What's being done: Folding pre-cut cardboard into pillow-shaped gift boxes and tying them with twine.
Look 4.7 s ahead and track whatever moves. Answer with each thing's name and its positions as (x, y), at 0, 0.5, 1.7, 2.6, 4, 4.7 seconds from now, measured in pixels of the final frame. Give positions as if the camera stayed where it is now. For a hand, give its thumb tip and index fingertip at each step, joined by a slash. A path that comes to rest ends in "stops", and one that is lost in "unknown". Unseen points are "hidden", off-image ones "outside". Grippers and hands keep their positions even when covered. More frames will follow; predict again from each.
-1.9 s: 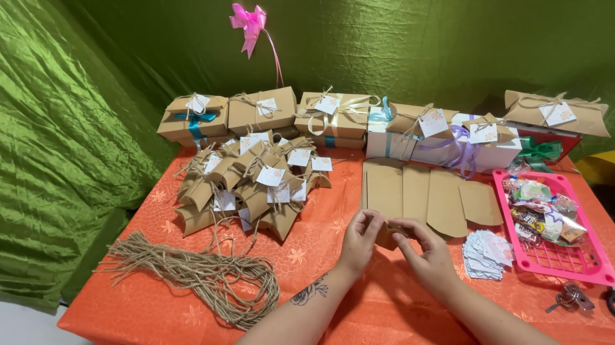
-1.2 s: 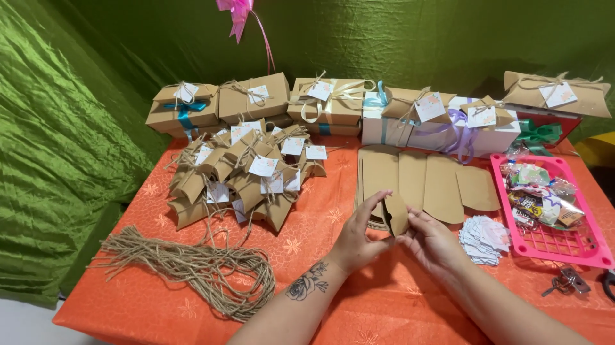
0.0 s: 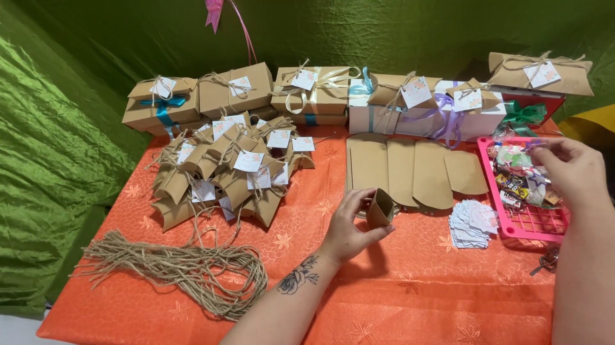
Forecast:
small kraft cardboard pillow box: (380, 209) (381, 213) (376, 217) (365, 208) (373, 216) (391, 234)
small purple-wrapped candy: (533, 146) (433, 184) hidden hidden hidden hidden
left hand: (391, 229)/(378, 193) (394, 232)/(378, 194) (350, 189)/(394, 206) (353, 201)/(377, 203) (374, 204)/(365, 200) (380, 215)/(379, 211)
right hand: (535, 150)/(534, 151) (444, 189)/(436, 180) (396, 210)/(389, 188) (376, 224)/(378, 199) (378, 213)/(374, 203) (401, 223)/(403, 207)

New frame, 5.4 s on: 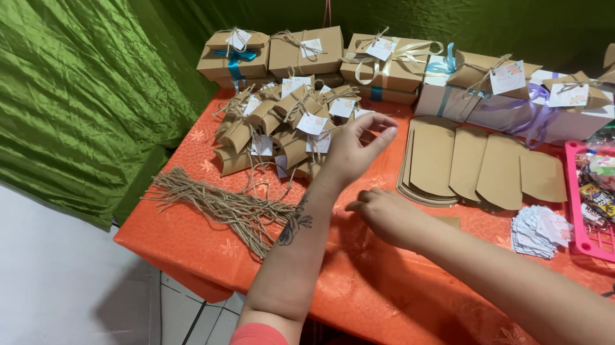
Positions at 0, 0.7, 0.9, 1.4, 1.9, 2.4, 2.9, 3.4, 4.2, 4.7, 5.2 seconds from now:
strand of jute twine: hidden (322, 149) (385, 135) (493, 145) (464, 183) (499, 191) (431, 213) (426, 211) (408, 215) (464, 221) (466, 228)
left hand: (396, 131)/(395, 125) (333, 160)/(331, 155) (353, 153)/(356, 148) (407, 141)/(404, 149) (335, 156)/(330, 164) (461, 210)/(471, 203) (396, 205)/(401, 207) (397, 207)/(405, 210) (416, 238)/(420, 210) stops
right hand: (367, 216)/(357, 212) (328, 150)/(327, 143) (411, 113)/(409, 110) (614, 155)/(598, 145) (614, 213)/(608, 201) (549, 177)/(544, 184) (471, 220)/(462, 219) (451, 258)/(448, 217) (445, 249)/(451, 214) (468, 225)/(463, 220) (476, 229)/(473, 226)

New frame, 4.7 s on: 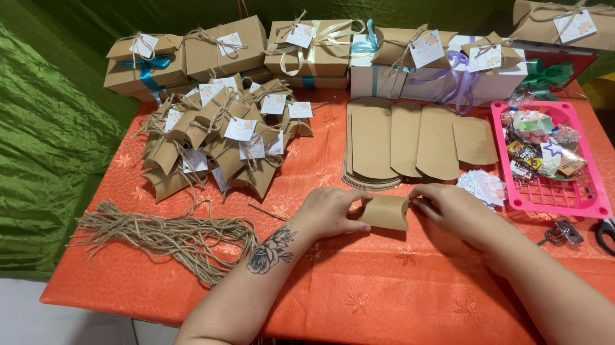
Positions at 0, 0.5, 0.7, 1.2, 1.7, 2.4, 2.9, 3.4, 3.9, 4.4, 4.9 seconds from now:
small kraft cardboard pillow box: (385, 213) (387, 210) (386, 211) (385, 213) (388, 213) (406, 223) (385, 224) (372, 215) (383, 216) stops
strand of jute twine: (409, 200) (410, 209) (427, 221) (379, 202) (378, 199) (375, 191) (374, 190) (375, 189) (374, 170) (427, 180) (426, 181)
left hand: (369, 230)/(368, 196) (368, 229)/(369, 198) (366, 231)/(368, 200) (369, 212)/(387, 185) (388, 227)/(392, 177) (353, 201)/(366, 185) (361, 194)/(381, 175) (367, 186)/(388, 170) (352, 128)/(360, 128) (459, 112)/(452, 128) (414, 102)/(417, 109)
right hand: (415, 203)/(410, 198) (421, 207)/(418, 204) (432, 199)/(403, 189) (374, 218)/(376, 206) (385, 212)/(379, 186) (395, 203)/(390, 188) (387, 207)/(381, 194) (385, 238)/(374, 199) (401, 244)/(377, 202) (397, 246)/(379, 198) (393, 197)/(387, 196)

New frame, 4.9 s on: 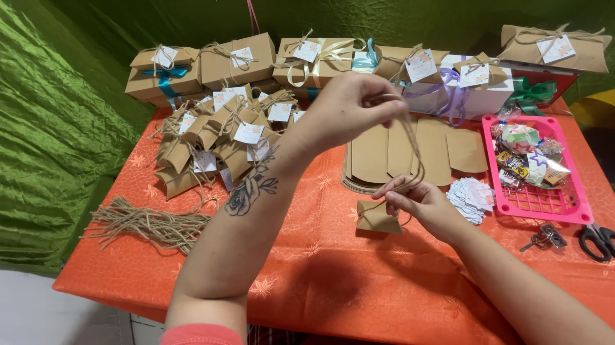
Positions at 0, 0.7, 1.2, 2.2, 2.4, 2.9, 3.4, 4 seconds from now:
strand of jute twine: (415, 178) (383, 183) (381, 190) (381, 190) (378, 186) (383, 195) (394, 192) (386, 205)
left hand: (402, 107)/(406, 113) (381, 195)/(384, 191) (387, 202)/(390, 193) (379, 195)/(378, 193) (372, 191)/(374, 184) (377, 197)/(378, 192) (369, 195)/(372, 190) (341, 206)/(340, 207)
right hand: (388, 196)/(382, 195) (401, 181)/(389, 179) (390, 203)/(381, 198) (393, 203)/(389, 201) (391, 204)/(388, 184) (389, 201)/(393, 206) (421, 181)/(427, 197) (439, 207)/(454, 218)

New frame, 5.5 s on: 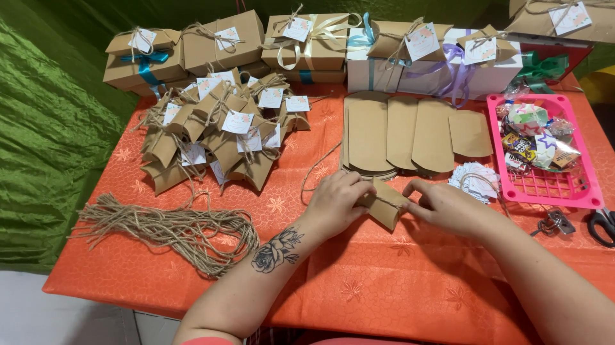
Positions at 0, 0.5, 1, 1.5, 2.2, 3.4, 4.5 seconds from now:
small kraft cardboard pillow box: (383, 203) (386, 194) (388, 172) (392, 169) (394, 190) (390, 182) (378, 223)
strand of jute twine: (386, 202) (387, 193) (391, 174) (393, 168) (387, 177) (392, 171) (383, 219)
left hand: (364, 211)/(370, 192) (369, 194)/(360, 205) (370, 187)/(373, 182) (373, 180)/(371, 170) (378, 215)/(388, 193) (369, 192)/(370, 148) (370, 238)/(374, 201)
right hand: (406, 204)/(405, 199) (408, 191)/(403, 199) (413, 171)/(406, 181) (418, 175)/(409, 168) (415, 205)/(400, 182) (403, 200)/(393, 196) (403, 198)/(411, 213)

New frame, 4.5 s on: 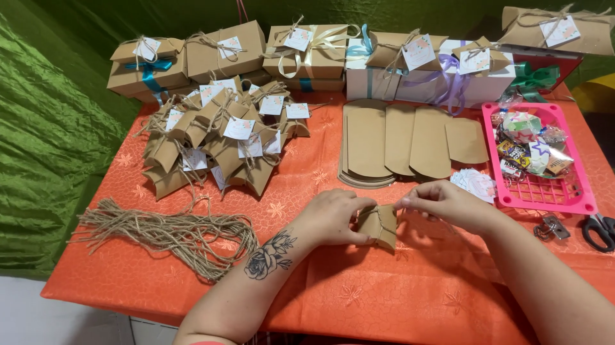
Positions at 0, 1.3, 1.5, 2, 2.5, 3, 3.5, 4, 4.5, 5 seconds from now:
strand of jute twine: (382, 222) (388, 219) (386, 210) (383, 209) (379, 213) (376, 225) (371, 227) stops
small white printed gift tag: hidden hidden hidden (479, 190) (457, 170) (407, 185) (389, 188) (388, 198) (388, 200) (393, 202)
left hand: (370, 241)/(373, 205) (397, 205)/(403, 189) (388, 196)/(394, 184) (378, 189)/(389, 189) (378, 191)/(385, 187) (378, 199)/(387, 189) (382, 197)/(386, 193) (379, 192)/(383, 188) (381, 196)/(378, 177) (387, 204)/(387, 199)
right hand: (402, 202)/(410, 217) (419, 200)/(416, 191) (478, 193)/(482, 184) (477, 196)/(473, 201) (463, 171)/(464, 168) (414, 188)/(406, 174) (404, 196)/(386, 194) (401, 200)/(386, 201) (391, 208)/(382, 201) (396, 206)/(392, 197)

